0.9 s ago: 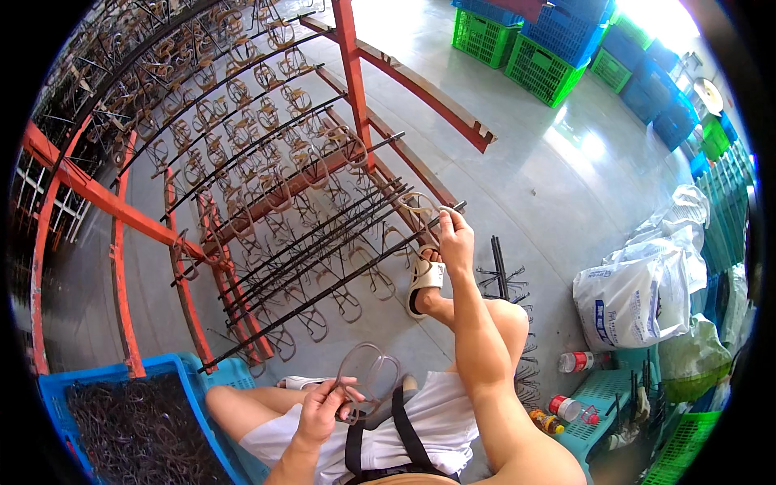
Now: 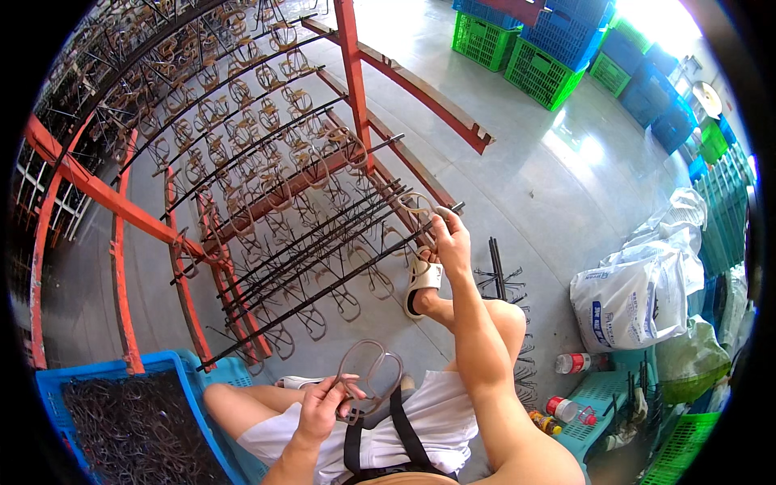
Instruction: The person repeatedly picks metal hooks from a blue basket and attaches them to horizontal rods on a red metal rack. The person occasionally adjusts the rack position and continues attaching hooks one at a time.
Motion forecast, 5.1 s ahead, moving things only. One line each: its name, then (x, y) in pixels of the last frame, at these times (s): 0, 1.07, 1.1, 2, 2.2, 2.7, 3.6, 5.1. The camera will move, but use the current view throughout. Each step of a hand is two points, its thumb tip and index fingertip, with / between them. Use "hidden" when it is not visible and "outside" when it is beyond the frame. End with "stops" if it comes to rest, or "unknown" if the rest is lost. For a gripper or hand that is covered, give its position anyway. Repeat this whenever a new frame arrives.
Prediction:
brown eyeglass-shaped frame: (376, 376) (395, 234) (393, 235) (377, 243) (371, 248) (375, 244) (389, 245) (389, 245)
brown eyeglass-shaped frame: (358, 376) (329, 360) (331, 360) (334, 360) (338, 360) (338, 361) (304, 332) (329, 272)
left hand: (339, 387)/(354, 379) (310, 376)/(314, 368) (310, 374)/(314, 367) (310, 372)/(314, 362) (311, 372)/(316, 361) (311, 373)/(316, 362) (300, 359)/(297, 351) (208, 442)/(202, 439)
right hand: (435, 217)/(435, 209) (414, 244)/(412, 237) (413, 244)/(410, 236) (399, 248)/(394, 241) (393, 252)/(390, 245) (394, 248)/(394, 240) (321, 360)/(319, 333) (347, 272)/(344, 265)

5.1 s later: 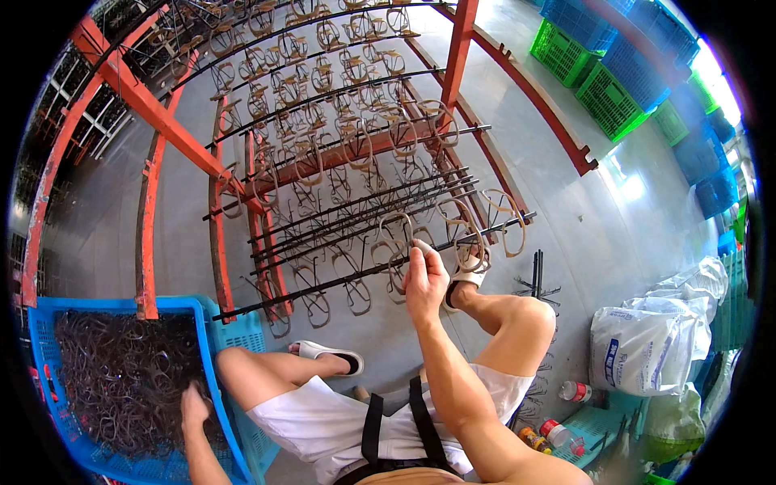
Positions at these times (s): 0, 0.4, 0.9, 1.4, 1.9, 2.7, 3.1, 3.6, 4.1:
brown eyeglass-shaped frame: (396, 246) (395, 248) (414, 241) (421, 251) stops
bunch of brown eyeglass-shaped frames: hidden hidden (177, 386) (256, 398) (284, 396) (258, 380) (248, 390) (262, 393) (282, 391)
left hand: (204, 396)/(198, 391) (157, 375)/(157, 374) (148, 385)/(158, 389) (232, 406)/(234, 393) (268, 402)/(274, 395) (257, 387)/(257, 391) (221, 407)/(211, 390) (226, 414)/(211, 398) (244, 409)/(222, 391)
right hand: (416, 250)/(412, 242) (412, 252)/(409, 245) (433, 240)/(428, 236) (286, 348)/(277, 348) (304, 405)/(306, 378) (393, 258)/(383, 260) (384, 260)/(378, 259) (375, 271)/(380, 255) (370, 267)/(376, 251)

